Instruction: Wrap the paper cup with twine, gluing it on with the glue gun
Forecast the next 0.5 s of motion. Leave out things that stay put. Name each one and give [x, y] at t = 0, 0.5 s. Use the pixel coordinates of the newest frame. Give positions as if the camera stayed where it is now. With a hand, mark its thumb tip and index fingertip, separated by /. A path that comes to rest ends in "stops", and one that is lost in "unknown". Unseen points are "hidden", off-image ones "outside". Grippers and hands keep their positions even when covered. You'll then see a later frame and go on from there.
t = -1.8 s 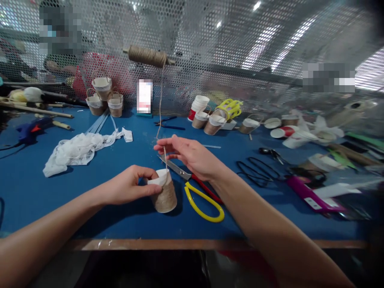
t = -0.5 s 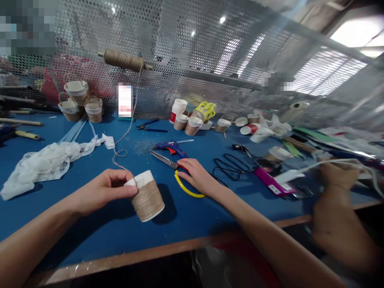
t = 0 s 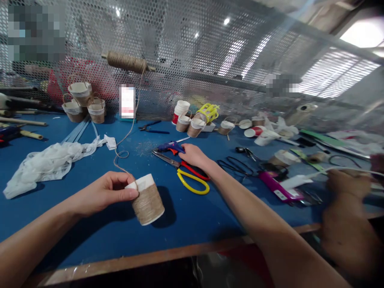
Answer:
twine-wrapped paper cup: [146, 200] [145, 182]
blue hot glue gun: [173, 148] [179, 140]
left hand: [139, 192]/[135, 197] [141, 183]/[138, 189]

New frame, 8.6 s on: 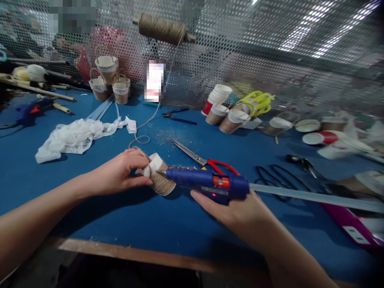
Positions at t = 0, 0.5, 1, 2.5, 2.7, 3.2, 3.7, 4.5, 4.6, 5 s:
twine-wrapped paper cup: [160, 176] [159, 175] [161, 176] [163, 190] [163, 186] [168, 188] [169, 190] [169, 190] [170, 191] [169, 187]
blue hot glue gun: hidden hidden [212, 171] [212, 144] stops
strand of jute twine: [136, 139] [136, 140] [136, 139] [138, 150] [146, 143] [170, 148] [170, 148] [170, 148] [170, 147] [166, 149]
left hand: [152, 181]/[149, 182] [153, 181]/[149, 182] [152, 181]/[148, 181] [154, 191]/[147, 193] [154, 190]/[148, 189] [158, 193]/[155, 192] [158, 196]/[156, 196] [157, 199]/[152, 201] [157, 198]/[152, 200] [157, 194]/[155, 195]

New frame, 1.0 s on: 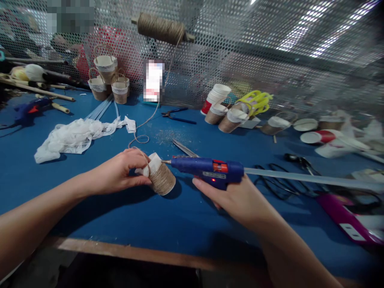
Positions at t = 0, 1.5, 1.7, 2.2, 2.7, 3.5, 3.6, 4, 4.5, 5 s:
twine-wrapped paper cup: [160, 175] [162, 189] [162, 185] [167, 187] [169, 189] [169, 189] [169, 190] [168, 186] [167, 183] [165, 183]
blue hot glue gun: [211, 170] [211, 143] stops
strand of jute twine: [136, 138] [137, 149] [145, 142] [169, 147] [169, 147] [169, 147] [169, 147] [166, 148] [160, 148] [161, 147]
left hand: [151, 180]/[148, 180] [153, 190]/[146, 192] [153, 189]/[148, 188] [157, 192]/[155, 191] [158, 195]/[156, 195] [157, 198]/[152, 200] [156, 197]/[151, 199] [156, 193]/[154, 194] [159, 188]/[154, 186] [152, 182]/[151, 188]
right hand: [193, 178]/[207, 193] [137, 163]/[145, 169] [148, 157]/[155, 160] [169, 157]/[174, 162] [170, 158]/[176, 165] [169, 157]/[174, 166] [169, 155]/[173, 166] stops

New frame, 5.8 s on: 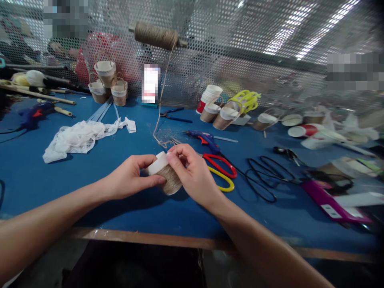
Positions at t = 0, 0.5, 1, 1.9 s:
left hand: [165, 179]/[160, 179] [166, 181]/[163, 177] [163, 174]/[158, 179] [159, 170]/[159, 173]
right hand: [169, 154]/[171, 160] [169, 155]/[170, 161] [163, 162]/[167, 167] unknown

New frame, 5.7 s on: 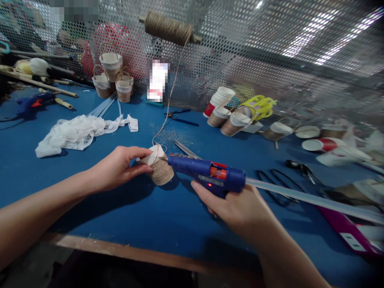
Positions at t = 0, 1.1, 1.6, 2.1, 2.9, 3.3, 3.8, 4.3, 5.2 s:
blue hot glue gun: hidden [210, 172] [205, 178] [209, 174] [208, 163] [209, 168] [209, 165] [210, 167] [205, 172]

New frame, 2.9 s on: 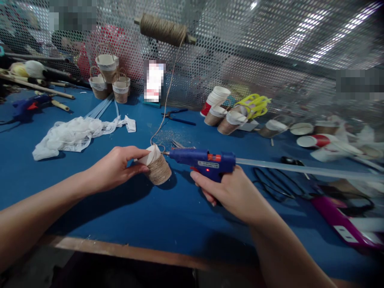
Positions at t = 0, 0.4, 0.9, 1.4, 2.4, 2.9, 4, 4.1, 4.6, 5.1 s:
twine-wrapped paper cup: [157, 166] [157, 166] [156, 166] [157, 166] [157, 165] [157, 166] [158, 167] [158, 167] [162, 180] [163, 182]
blue hot glue gun: [205, 162] [206, 167] [205, 163] [206, 165] [202, 171] [201, 163] [203, 138] [197, 135] [213, 143] [213, 143]
strand of jute twine: [154, 139] [154, 139] [154, 139] [153, 139] [153, 137] [153, 137] [155, 133] [155, 132] [173, 139] [188, 150]
left hand: [149, 166]/[155, 160] [149, 167]/[155, 162] [149, 166]/[155, 160] [149, 167]/[155, 161] [151, 167]/[156, 164] [148, 166]/[155, 162] [150, 168]/[156, 166] [150, 169]/[156, 167] [152, 182]/[161, 177] [154, 178]/[163, 169]
right hand: [191, 172]/[207, 189] [189, 176]/[212, 198] [190, 174]/[207, 191] [190, 175]/[210, 196] [190, 182]/[202, 200] [188, 174]/[205, 193] [200, 133]/[199, 134] [192, 133]/[191, 141] [172, 145]/[169, 148] [188, 143]/[186, 148]

